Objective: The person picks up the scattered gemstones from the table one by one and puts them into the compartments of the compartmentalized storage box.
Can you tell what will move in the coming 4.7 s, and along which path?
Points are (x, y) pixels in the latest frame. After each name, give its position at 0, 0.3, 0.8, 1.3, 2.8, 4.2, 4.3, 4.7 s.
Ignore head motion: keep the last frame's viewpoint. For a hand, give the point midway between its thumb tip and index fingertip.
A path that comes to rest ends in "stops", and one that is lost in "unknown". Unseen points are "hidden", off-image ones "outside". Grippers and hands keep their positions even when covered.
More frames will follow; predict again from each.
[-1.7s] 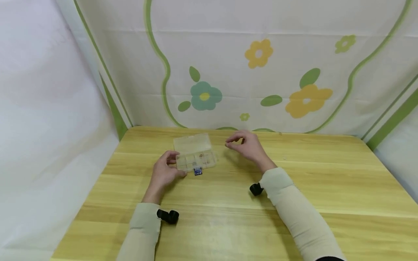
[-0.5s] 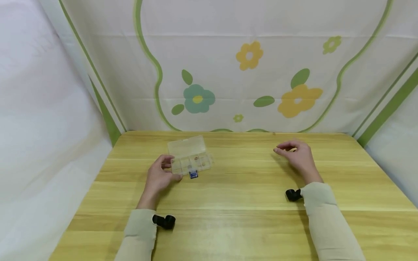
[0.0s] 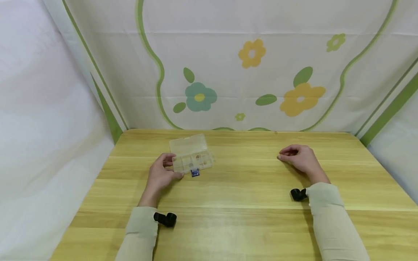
small clear gemstone: (278, 157) (275, 156) (256, 150) (235, 146) (210, 148) (186, 157) (186, 157) hidden
right hand: (280, 155) (278, 154) (257, 148) (236, 145) (210, 147) (185, 157) stops

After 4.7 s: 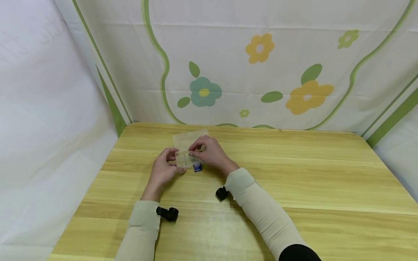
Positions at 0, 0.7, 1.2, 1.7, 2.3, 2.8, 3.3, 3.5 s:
right hand: (189, 153) (205, 145) (230, 137) (247, 134) (264, 131) (278, 130) (282, 130) (282, 131)

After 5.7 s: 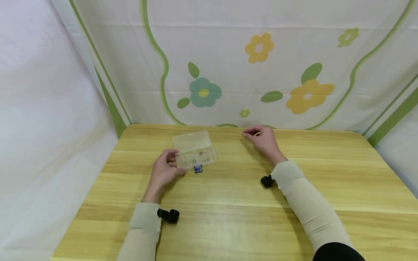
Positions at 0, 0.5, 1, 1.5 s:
small amber gemstone: (243, 133) (228, 137) (208, 143) (189, 154)
right hand: (245, 133) (229, 136) (208, 143) (189, 155)

